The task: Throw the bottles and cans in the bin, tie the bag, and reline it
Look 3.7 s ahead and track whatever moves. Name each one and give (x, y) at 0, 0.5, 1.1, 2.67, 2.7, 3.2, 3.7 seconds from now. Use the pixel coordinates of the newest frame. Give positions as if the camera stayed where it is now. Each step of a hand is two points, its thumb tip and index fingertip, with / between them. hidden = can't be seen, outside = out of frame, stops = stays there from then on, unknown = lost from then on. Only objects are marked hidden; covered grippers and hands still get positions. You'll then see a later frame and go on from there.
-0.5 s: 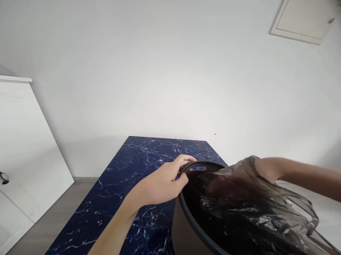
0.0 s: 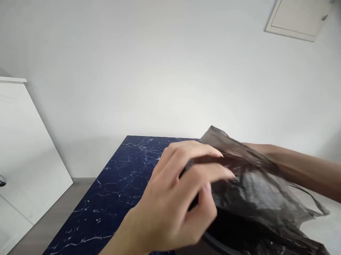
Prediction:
thin black bin liner: (250, 202) (260, 213) (231, 205) (227, 211) (226, 211) (228, 212) (231, 213)
left hand: (202, 178)/(228, 176) (217, 204)/(237, 205) (158, 205)/(168, 231) (163, 220)/(169, 238) (161, 226)/(168, 246) unknown

